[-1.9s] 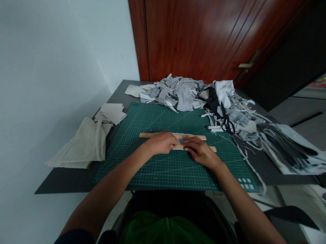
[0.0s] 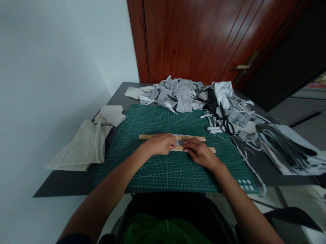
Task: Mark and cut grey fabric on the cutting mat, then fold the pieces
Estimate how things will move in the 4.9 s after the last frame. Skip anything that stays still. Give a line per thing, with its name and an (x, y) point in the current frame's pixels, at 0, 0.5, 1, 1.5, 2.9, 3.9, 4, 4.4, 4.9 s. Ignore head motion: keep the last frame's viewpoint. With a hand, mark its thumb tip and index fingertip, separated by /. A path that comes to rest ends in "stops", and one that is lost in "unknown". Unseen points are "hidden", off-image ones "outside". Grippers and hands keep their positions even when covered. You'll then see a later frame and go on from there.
right hand: (186, 150)/(182, 149) (185, 152)/(181, 148) (185, 152)/(181, 149) (184, 152)/(181, 149) (159, 155)/(157, 155) (157, 154)/(155, 155) (159, 154)/(156, 155) stops

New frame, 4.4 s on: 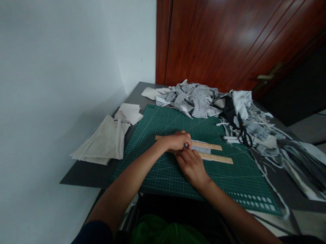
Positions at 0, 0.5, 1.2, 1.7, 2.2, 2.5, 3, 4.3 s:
right hand: (179, 157)/(175, 157) (177, 157)/(174, 158) (180, 157)/(177, 157) (194, 161)/(187, 159) (188, 158)/(182, 156) (186, 157)/(180, 155) (183, 158)/(180, 158) (193, 161)/(191, 162)

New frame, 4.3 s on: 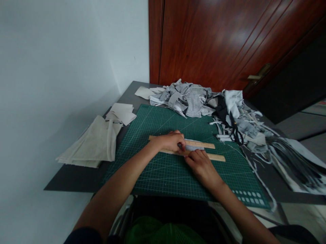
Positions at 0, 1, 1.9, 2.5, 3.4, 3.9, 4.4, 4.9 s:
right hand: (187, 160)/(185, 162) (180, 160)/(177, 158) (195, 161)/(189, 159) (205, 160)/(202, 160) (199, 160)/(196, 161) (194, 158)/(190, 160) (199, 160)/(195, 163) (204, 160)/(199, 161)

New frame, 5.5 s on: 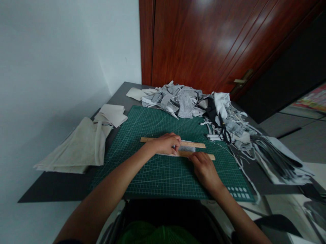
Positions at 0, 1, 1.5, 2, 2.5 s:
right hand: (193, 161)/(189, 161) (198, 162)/(192, 161) (211, 144)/(209, 143) (198, 127)/(196, 130) (184, 144)/(183, 144)

